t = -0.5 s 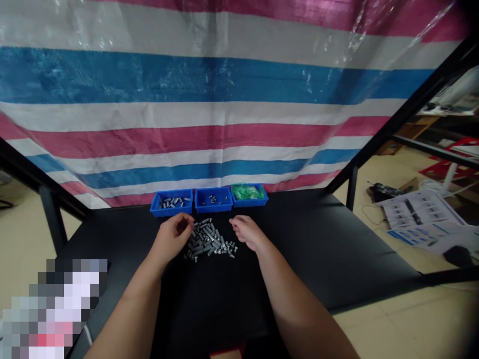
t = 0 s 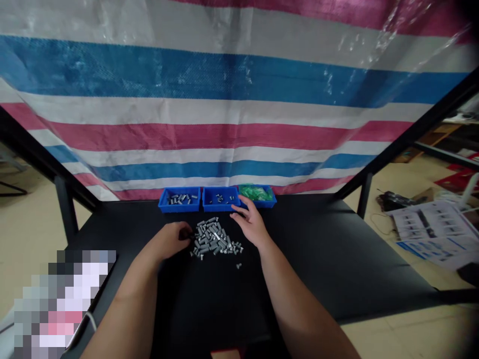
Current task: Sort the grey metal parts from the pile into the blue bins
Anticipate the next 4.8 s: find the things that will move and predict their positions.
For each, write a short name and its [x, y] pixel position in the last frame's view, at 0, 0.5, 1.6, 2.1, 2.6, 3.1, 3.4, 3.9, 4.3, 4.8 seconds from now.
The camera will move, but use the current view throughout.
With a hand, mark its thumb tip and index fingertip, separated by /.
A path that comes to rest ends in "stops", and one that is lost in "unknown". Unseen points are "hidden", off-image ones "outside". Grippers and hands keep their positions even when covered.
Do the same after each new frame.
small grey metal screw: [239, 265] [236, 264] [231, 227] hidden hidden hidden hidden hidden hidden hidden
small grey metal screw: hidden hidden hidden hidden hidden [231, 228] [235, 211] hidden hidden hidden
right hand: [232, 212]/[236, 197] [239, 268]/[243, 267] [236, 234]/[232, 230] [233, 210]/[235, 204] [234, 221]/[232, 220] [234, 231]/[229, 230] [232, 214]/[232, 207] [231, 215]/[230, 214] [230, 241]/[229, 238] [221, 228]/[218, 229]

